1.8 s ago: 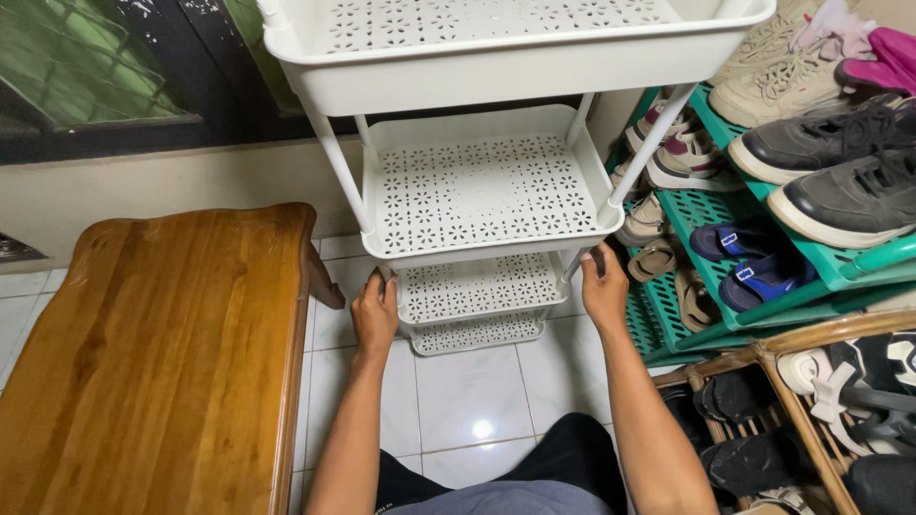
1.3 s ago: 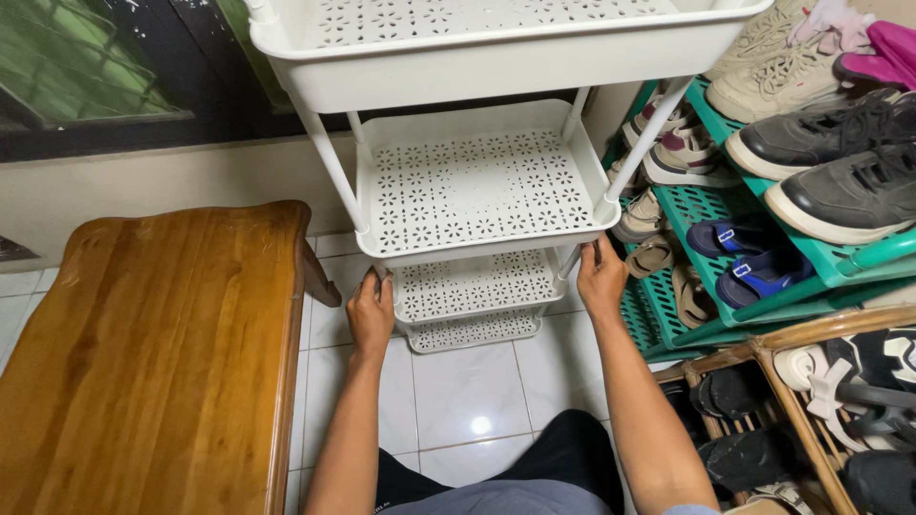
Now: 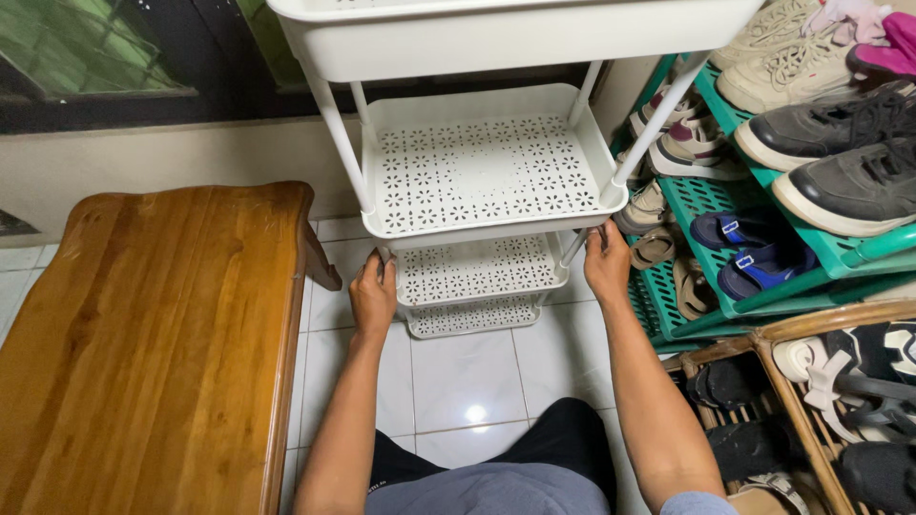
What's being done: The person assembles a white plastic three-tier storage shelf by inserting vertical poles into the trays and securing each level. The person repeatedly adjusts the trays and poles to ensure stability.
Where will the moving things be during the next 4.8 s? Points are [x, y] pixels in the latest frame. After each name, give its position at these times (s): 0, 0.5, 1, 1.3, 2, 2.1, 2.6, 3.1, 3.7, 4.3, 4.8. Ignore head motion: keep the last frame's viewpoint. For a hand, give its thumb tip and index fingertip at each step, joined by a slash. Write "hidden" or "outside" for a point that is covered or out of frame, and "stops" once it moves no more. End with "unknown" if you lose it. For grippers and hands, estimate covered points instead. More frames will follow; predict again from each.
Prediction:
left hand: [391, 263]/[385, 253] [393, 271]/[380, 256] [384, 275]/[372, 258] [390, 261]/[387, 249] [401, 313]/[400, 296] [404, 310]/[400, 294] [403, 306]/[399, 298] [402, 308]/[398, 296] [398, 307]/[392, 295] [386, 254]/[377, 239] [386, 250]/[378, 233]
right hand: [593, 230]/[594, 213] [593, 231]/[597, 213] [593, 230]/[597, 214] [594, 233]/[599, 214] [591, 229]/[596, 210] [591, 227]/[596, 210] [591, 229]/[598, 210] [590, 229]/[598, 209] [591, 230]/[601, 211] [594, 229]/[605, 209] [585, 278]/[588, 258]

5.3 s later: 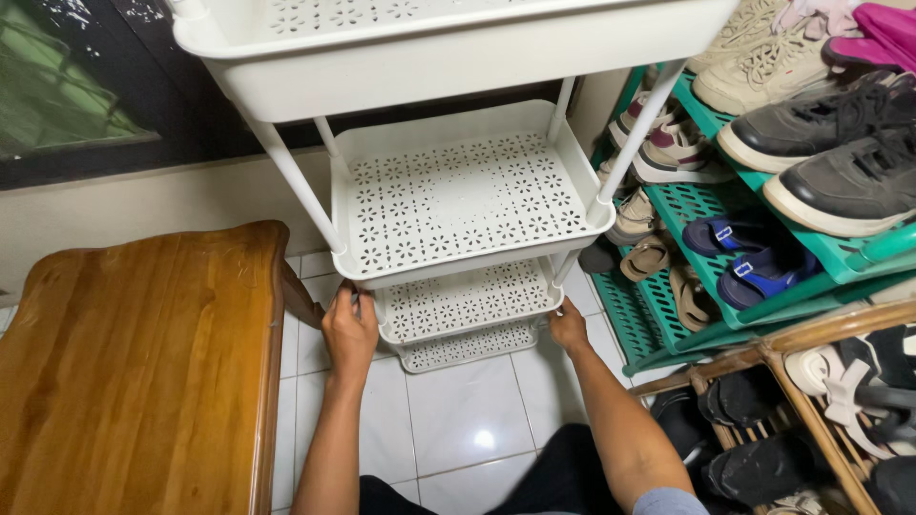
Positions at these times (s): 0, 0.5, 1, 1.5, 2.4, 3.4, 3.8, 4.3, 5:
left hand: [363, 292]/[357, 279] [364, 292]/[354, 276] [364, 292]/[353, 276] [364, 292]/[352, 275] [362, 297]/[352, 281] [314, 213]/[325, 196] [216, 128]/[205, 98] outside [182, 14]/[202, 2]
right hand: [547, 309]/[552, 293] [552, 311]/[552, 306] [552, 306]/[552, 294] [550, 309]/[554, 295] [648, 177]/[645, 147] [615, 172]/[621, 153] [614, 171]/[619, 152] [613, 171]/[617, 151] [763, 46]/[766, 21]

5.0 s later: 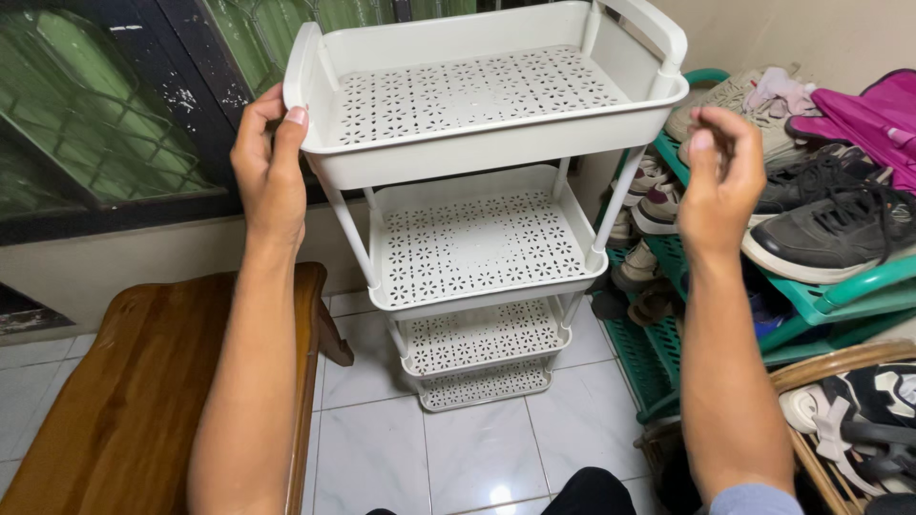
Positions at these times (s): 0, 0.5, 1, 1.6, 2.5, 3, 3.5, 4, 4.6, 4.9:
left hand: [296, 114]/[306, 104] [283, 119]/[305, 108] [282, 119]/[299, 106] [280, 111]/[297, 114] [297, 123]/[320, 113] [268, 108]/[310, 100] [280, 105]/[319, 107] [272, 77]/[315, 108] [282, 84]/[313, 102] [296, 71]/[276, 78]
right hand: [702, 134]/[704, 116] [681, 68]/[655, 63] [683, 65]/[659, 64] [684, 65]/[662, 67] [683, 65]/[660, 66] [684, 63]/[663, 69] [684, 65]/[664, 66] [688, 63]/[663, 69] [692, 60]/[657, 68] [697, 59]/[655, 62]

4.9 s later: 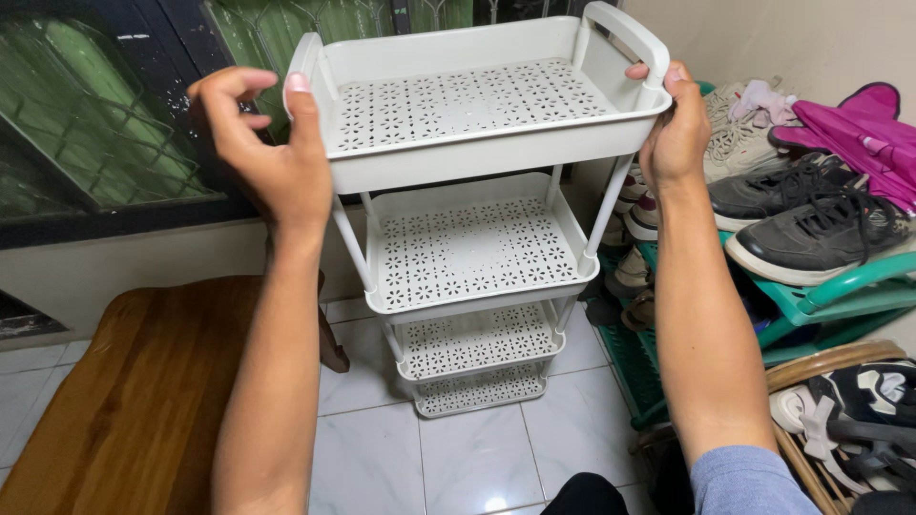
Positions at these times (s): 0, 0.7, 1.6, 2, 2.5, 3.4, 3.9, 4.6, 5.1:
left hand: [299, 79]/[279, 86] [629, 44]/[602, 59] [666, 40]/[647, 73] [673, 53]/[634, 72] [670, 62]/[621, 69] [612, 150]/[662, 41] [617, 150]/[662, 37] [294, 19]/[294, 17] [309, 34]/[324, 51]
right hand: [680, 72]/[641, 74] [679, 76]/[660, 69] [676, 73]/[657, 70] [681, 81]/[659, 75] [683, 79]/[661, 83] [672, 84]/[677, 42] [677, 85]/[673, 47] [658, 91]/[663, 40] [660, 95]/[666, 42]

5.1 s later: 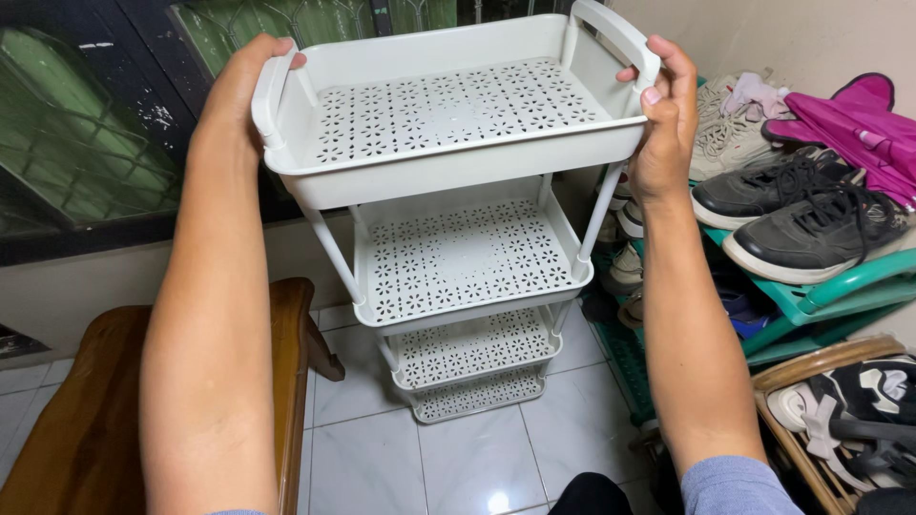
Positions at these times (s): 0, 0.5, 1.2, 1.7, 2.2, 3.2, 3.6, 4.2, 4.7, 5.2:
left hand: [282, 43]/[300, 60] [288, 62]/[285, 44] [287, 55]/[292, 46] [286, 52]/[295, 42] [256, 20]/[290, 51] [248, 96]/[313, 98] [252, 109]/[309, 99] [259, 141]/[321, 148] [253, 144]/[294, 147] [465, 190]/[427, 131]

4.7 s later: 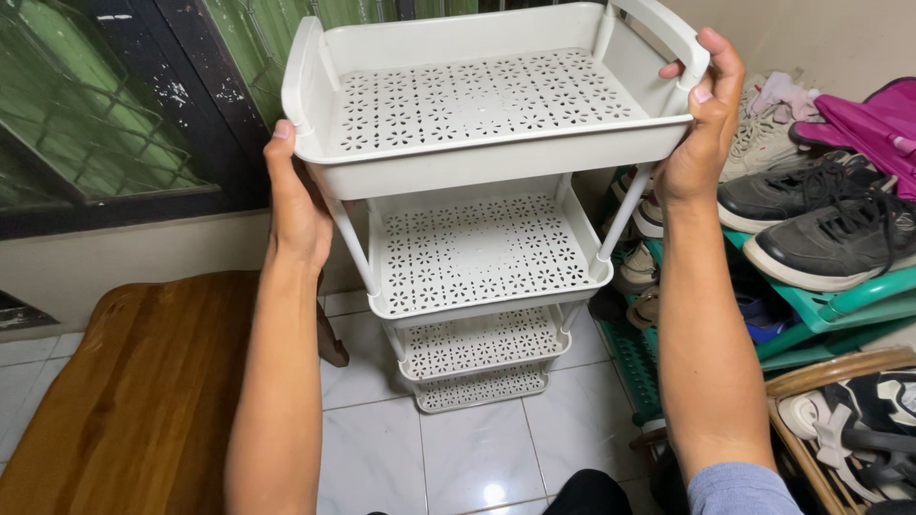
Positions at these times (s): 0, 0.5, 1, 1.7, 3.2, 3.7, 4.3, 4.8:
left hand: [280, 127]/[320, 130] [497, 183]/[463, 120] [474, 186]/[461, 142] [476, 189]/[459, 142] stops
right hand: [701, 94]/[704, 42] [701, 91]/[707, 33] [723, 34]/[702, 8] [627, 11]/outside [614, 8]/outside [616, 10]/outside [617, 10]/outside [625, 7]/outside

